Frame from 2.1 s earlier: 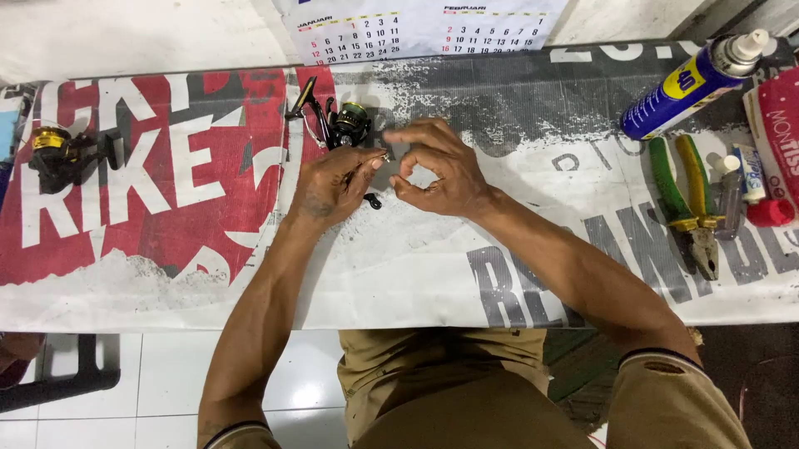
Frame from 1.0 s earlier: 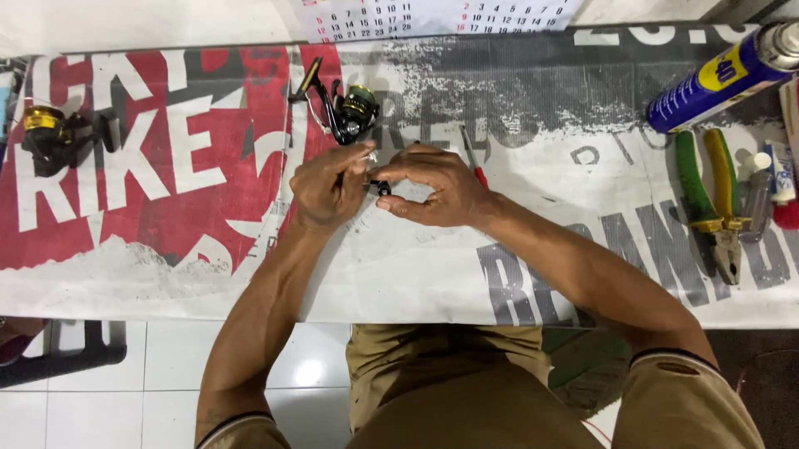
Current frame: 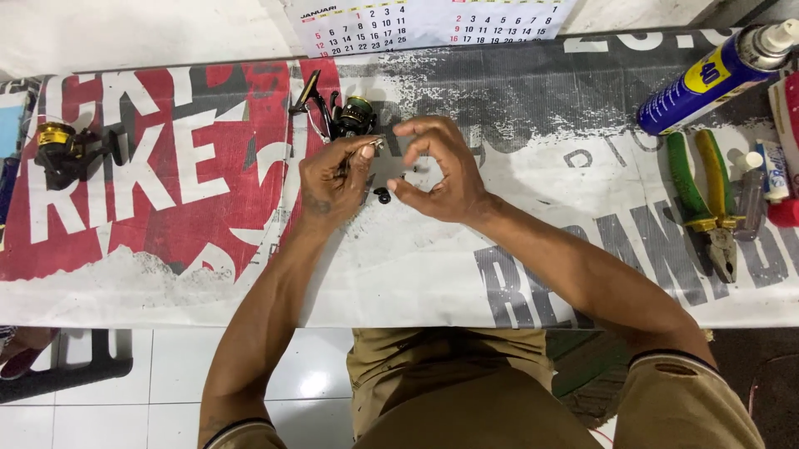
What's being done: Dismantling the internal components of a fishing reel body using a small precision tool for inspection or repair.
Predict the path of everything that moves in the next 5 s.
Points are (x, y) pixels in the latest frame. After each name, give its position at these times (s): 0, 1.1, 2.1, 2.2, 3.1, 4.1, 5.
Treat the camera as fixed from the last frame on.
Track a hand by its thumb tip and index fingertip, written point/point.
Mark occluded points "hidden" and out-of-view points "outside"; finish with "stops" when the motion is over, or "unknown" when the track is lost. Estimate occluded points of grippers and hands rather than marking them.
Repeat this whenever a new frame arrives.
red-handled double-ended screwdriver: (474, 182) (474, 182) (474, 182) (474, 182) (474, 182) (457, 121) (454, 165)
left hand: (363, 145)/(377, 140) (366, 163)/(372, 160) (377, 149)/(385, 158) (380, 149)/(386, 159) (371, 145)/(375, 157) (377, 152)/(386, 163) (386, 150)/(389, 168)
right hand: (390, 179)/(411, 168) (396, 174)/(404, 160) (398, 159)/(395, 137) (397, 157)/(393, 140) (449, 151)/(455, 153) (458, 130)/(445, 142) (432, 165)/(422, 162)

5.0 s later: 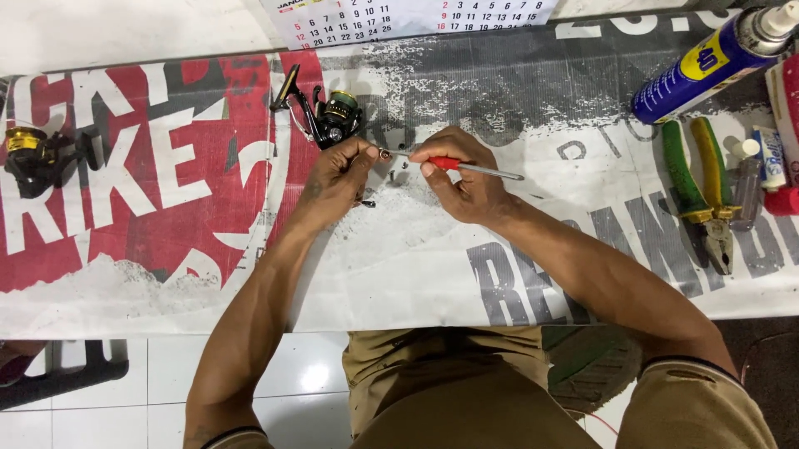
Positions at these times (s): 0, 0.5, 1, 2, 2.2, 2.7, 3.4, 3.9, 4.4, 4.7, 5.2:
red-handled double-ended screwdriver: (444, 162) (443, 162) (444, 162) (442, 167) (447, 167) (444, 173) (447, 172) (459, 165) (442, 164) (447, 169) (428, 171)
wire bail arm with silver roller and black end: (363, 175) (364, 176) (365, 174) (363, 174) (363, 174) (362, 175) (362, 174) (358, 173) (352, 174) (345, 170) (345, 175)
left hand: (374, 146)/(378, 164) (375, 149)/(379, 168) (374, 150)/(379, 168) (374, 145)/(375, 165) (376, 148)/(378, 166) (375, 150)/(382, 165) (376, 147)/(386, 158) (373, 150)/(377, 162) (357, 129)/(374, 159) (342, 132)/(364, 151) (352, 138)/(363, 158)
right hand: (423, 161)/(412, 157) (424, 161)/(415, 157) (427, 163)/(416, 158) (416, 159)/(408, 161) (420, 158)/(413, 161) (423, 167)/(416, 167) (424, 166)/(418, 172) (432, 153)/(425, 159) (423, 157)/(408, 149) (432, 156)/(418, 151) (414, 182)/(404, 161)

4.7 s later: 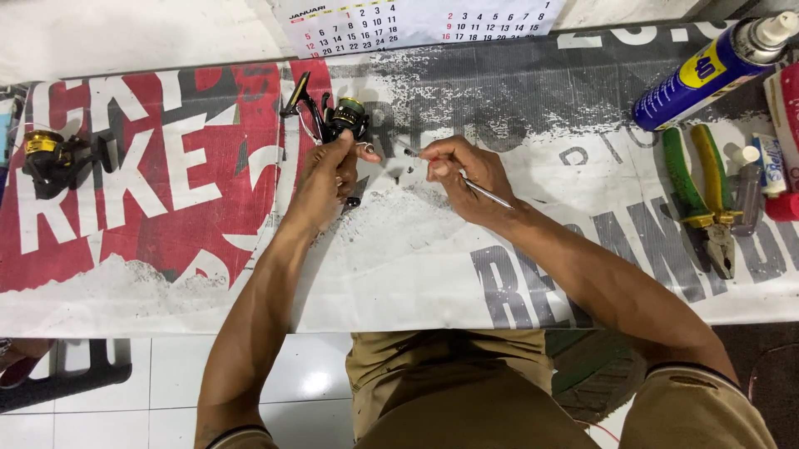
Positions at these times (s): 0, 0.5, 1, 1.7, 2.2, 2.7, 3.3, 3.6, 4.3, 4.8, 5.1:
red-handled double-ended screwdriver: (452, 173) (433, 175) (419, 156) (428, 164) (425, 163) (438, 184) (435, 186) (448, 181) (451, 182) (453, 189) (446, 190)
wire bail arm with silver roller and black end: (352, 175) (352, 179) (371, 185) (380, 186) (382, 184) (362, 172) (365, 178) stops
left hand: (349, 138)/(371, 157) (360, 143)/(370, 163) (377, 162)/(386, 174) (386, 166)/(399, 174) (388, 164)/(399, 170) (362, 148)/(373, 162) (368, 150)/(379, 167) (367, 152)/(374, 169) stops
right hand: (437, 161)/(424, 156) (420, 186)/(410, 166) (401, 182)/(399, 165) (403, 173)/(403, 156) (411, 159)/(400, 147) (427, 194)/(424, 163) (428, 187)/(415, 173) (435, 183)/(423, 168) (443, 179)/(427, 164) (440, 183)/(424, 171) (433, 187)/(421, 179)

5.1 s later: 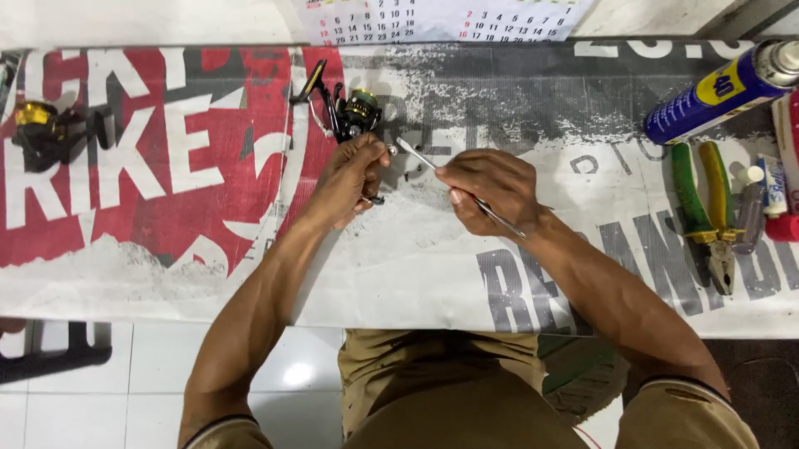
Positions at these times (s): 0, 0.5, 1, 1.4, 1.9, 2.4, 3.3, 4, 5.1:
red-handled double-ended screwdriver: (463, 190) (451, 188) (457, 187) (463, 186) (469, 165) (438, 171) (431, 167) (449, 172) (457, 173)
wire bail arm with silver roller and black end: (372, 175) (371, 175) (371, 174) (366, 174) (371, 174) (382, 187) (376, 187) (389, 187) (379, 176)
left hand: (378, 146)/(382, 163) (376, 146)/(380, 163) (380, 144)/(381, 161) (374, 147)/(377, 165) (377, 141)/(379, 162) (392, 158)/(391, 178) (399, 175)/(403, 174) (410, 165)/(417, 166) (396, 154)/(411, 160)
right hand: (451, 185)/(438, 176) (442, 181)/(430, 178) (449, 181)/(433, 175) (462, 188)/(439, 171) (460, 160)/(439, 147) (421, 169)/(410, 160) (426, 173)/(423, 174) (431, 166)/(423, 161) (443, 167)/(429, 153)

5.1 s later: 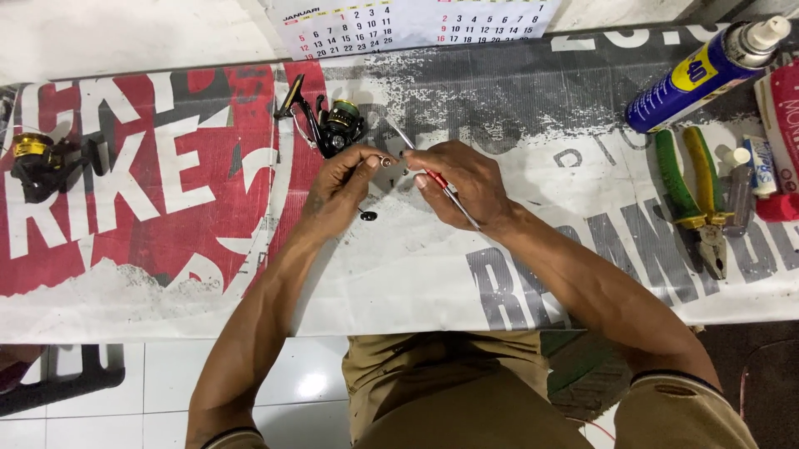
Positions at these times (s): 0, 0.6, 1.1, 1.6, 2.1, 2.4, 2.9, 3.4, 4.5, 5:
red-handled double-ended screwdriver: (434, 176) (425, 165) (430, 167) (433, 167) (433, 169) (434, 168) (433, 172) (434, 169) (470, 117) (438, 145)
wire bail arm with silver roller and black end: (360, 183) (372, 192) (371, 184) (369, 187) (368, 187) (374, 187) (377, 188) (370, 185) (387, 211) (359, 171)
left hand: (374, 161)/(390, 166) (390, 170)/(401, 182) (384, 164)/(388, 159) (386, 166)/(393, 157) (389, 161)/(397, 156) (388, 164)/(396, 164) (387, 166)/(399, 172) (384, 162)/(396, 165) (410, 193)/(421, 198) (363, 151)/(375, 155)
right hand: (420, 171)/(406, 158) (407, 171)/(396, 162) (407, 161)/(400, 153) (410, 164)/(403, 160) (404, 174)/(411, 163) (403, 170)/(411, 162) (404, 170)/(405, 161) (412, 167)/(403, 157) (471, 117)/(454, 104) (426, 145)/(414, 136)

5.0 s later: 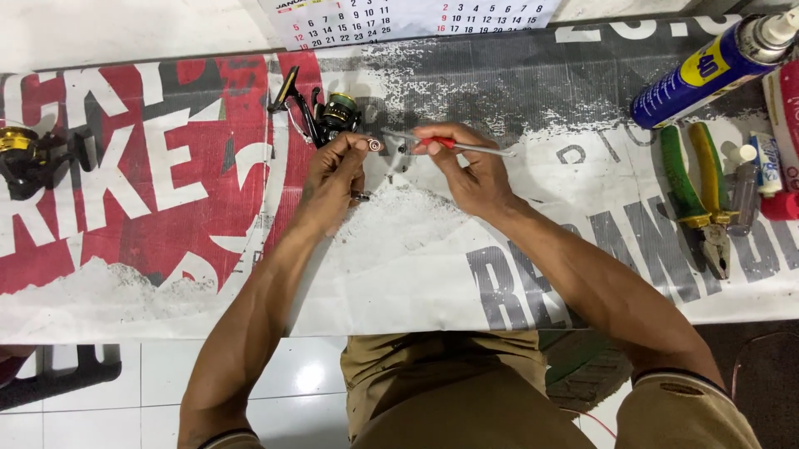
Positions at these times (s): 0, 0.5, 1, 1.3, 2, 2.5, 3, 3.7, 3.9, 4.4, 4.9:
red-handled double-ended screwdriver: (438, 142) (451, 160) (449, 167) (449, 165) (452, 164) (451, 170) (445, 175) (449, 174) (438, 175) (443, 154) (438, 178)
right hand: (426, 142)/(414, 132) (437, 162)/(422, 155) (436, 175)/(420, 163) (437, 170)/(422, 162) (441, 155)/(428, 154) (440, 166)/(427, 159) (431, 178)/(420, 169) (433, 167)/(422, 165) (428, 164)/(424, 172) (460, 144)/(436, 152) (424, 179)/(412, 168)

